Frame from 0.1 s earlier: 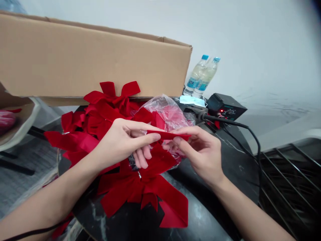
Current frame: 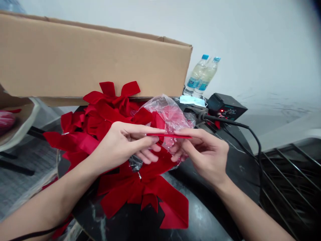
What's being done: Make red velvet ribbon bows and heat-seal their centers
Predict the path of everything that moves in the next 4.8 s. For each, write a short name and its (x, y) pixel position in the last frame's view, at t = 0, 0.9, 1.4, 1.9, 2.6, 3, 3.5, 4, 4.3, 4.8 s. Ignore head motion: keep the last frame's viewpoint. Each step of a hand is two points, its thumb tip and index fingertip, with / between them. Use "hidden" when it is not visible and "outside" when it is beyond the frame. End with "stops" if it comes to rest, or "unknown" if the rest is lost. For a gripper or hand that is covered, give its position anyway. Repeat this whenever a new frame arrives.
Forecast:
red velvet ribbon bow: (141, 179) (141, 179) (141, 179) (141, 179) (143, 187) (151, 186) (190, 180) (186, 158) (193, 165) (194, 167)
short red velvet strip: (168, 135) (168, 135) (170, 141) (168, 148) (169, 191) (169, 203) (216, 177) (241, 172) (184, 165) (186, 164)
left hand: (161, 139)/(165, 131) (163, 146)/(159, 136) (163, 144)/(164, 137) (163, 147)/(166, 140) (145, 186)/(143, 168) (155, 195)/(156, 173) (188, 206)/(190, 195) (182, 156)/(180, 155) (184, 161)/(179, 167) (190, 173)/(186, 172)
right hand: (180, 138)/(176, 133) (175, 142)/(176, 139) (172, 145)/(172, 132) (171, 150)/(167, 147) (177, 189)/(180, 194) (177, 204)/(178, 210) (231, 186)/(226, 185) (239, 180)/(235, 177) (190, 174)/(184, 179) (190, 171)/(186, 178)

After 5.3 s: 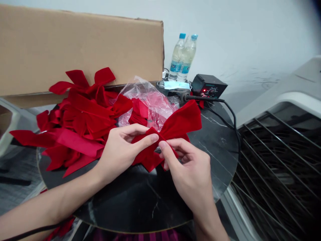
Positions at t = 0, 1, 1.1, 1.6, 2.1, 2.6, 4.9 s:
red velvet ribbon bow: (161, 137) (160, 139) (159, 140) (158, 139) (158, 138) (159, 140) (143, 130)
left hand: (159, 139)/(155, 136) (155, 137)/(154, 135) (155, 136)/(154, 134) (155, 135)/(154, 134) (156, 139)/(153, 133) (157, 136)/(148, 133) (151, 136)/(147, 131)
right hand: (160, 143)/(159, 149) (163, 147)/(165, 153) (163, 147)/(165, 153) (164, 146)/(164, 155) (162, 144)/(164, 151) (165, 148)/(168, 154) unknown

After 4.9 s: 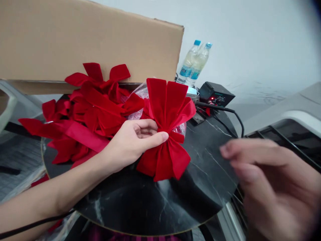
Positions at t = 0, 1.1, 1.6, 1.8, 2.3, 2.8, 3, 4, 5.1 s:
red velvet ribbon bow: (165, 133) (168, 138) (171, 143) (169, 140) (172, 144) (171, 148) (171, 149) (171, 154) (173, 154)
short red velvet strip: (175, 137) (178, 141) (179, 152) (176, 149) (177, 153) (175, 156) stops
left hand: (169, 139)/(164, 134) (173, 134)/(163, 139) (175, 142)/(169, 149) (172, 139)/(166, 149) (174, 143)/(171, 152) (176, 150)/(171, 141) (177, 152)/(169, 141) (177, 158)/(171, 143) (177, 163)/(173, 155)

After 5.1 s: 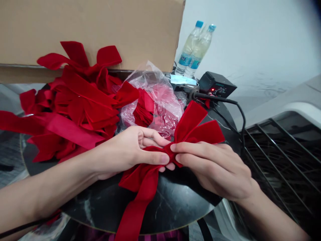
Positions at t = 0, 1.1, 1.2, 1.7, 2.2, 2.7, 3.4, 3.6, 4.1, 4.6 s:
red velvet ribbon bow: (171, 150) (168, 147) (168, 147) (169, 146) (166, 147) (167, 156) (164, 156) (165, 146) (168, 143) (169, 144)
short red velvet strip: (171, 153) (168, 150) (168, 150) (170, 151) (166, 148) (167, 156) (164, 155) (167, 145) (170, 144) (171, 145)
left hand: (175, 160)/(170, 151) (173, 159)/(164, 147) (172, 160)/(163, 148) (176, 149)/(166, 148) (174, 156)/(166, 151) (174, 165)/(168, 143) (169, 166)/(170, 161) (165, 152)/(163, 152) (169, 147)/(168, 144) (176, 147)/(167, 145)
right hand: (185, 161)/(177, 158) (180, 157)/(171, 155) (180, 157)/(172, 155) (184, 156)/(174, 152) (174, 151)/(170, 152) (171, 158)/(168, 156) (173, 156)/(161, 160) (191, 156)/(191, 144) (181, 151)/(178, 149) (186, 154)/(175, 156)

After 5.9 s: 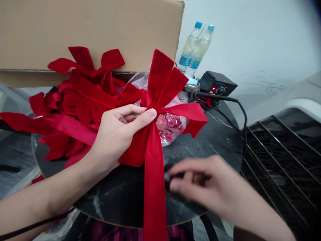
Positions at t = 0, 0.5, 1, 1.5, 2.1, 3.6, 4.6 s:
red velvet ribbon bow: (156, 112) (160, 122) (153, 89) outside outside (178, 89) (178, 111)
short red velvet strip: (157, 112) (161, 126) (154, 85) outside outside (179, 90) (178, 112)
left hand: (157, 112)/(154, 113) (161, 122)/(158, 120) (151, 84)/(146, 85) outside outside (179, 94)/(175, 82) (183, 108)/(187, 107)
right hand: (163, 191)/(166, 191) (166, 134)/(162, 140) (146, 147)/(148, 151) (224, 2)/outside (202, 6)/outside unknown

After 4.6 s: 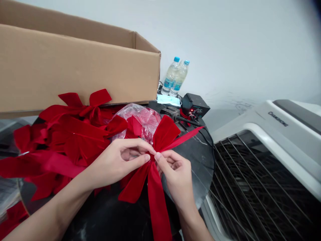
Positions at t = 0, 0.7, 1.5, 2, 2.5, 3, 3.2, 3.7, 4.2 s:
red velvet ribbon bow: (152, 155) (149, 158) (147, 151) (147, 153) stops
short red velvet strip: (152, 157) (149, 158) (147, 151) (147, 153) stops
black soldering iron: (187, 120) (187, 121) (216, 155) (195, 164) (191, 163) (189, 163) (187, 162) (187, 162) (192, 170)
left hand: (154, 157)/(158, 154) (149, 157)/(153, 155) (148, 152)/(150, 147) (148, 154)/(151, 150) (149, 154)/(152, 150) (149, 154)/(152, 150) (150, 154)/(152, 151) stops
right hand: (153, 153)/(154, 162) (180, 121)/(184, 115) (209, 150)/(213, 151) (177, 159)/(183, 156) (174, 161)/(179, 155) (172, 160)/(176, 155) (171, 161)/(176, 155) (170, 160)/(175, 155) (176, 166)/(182, 161)

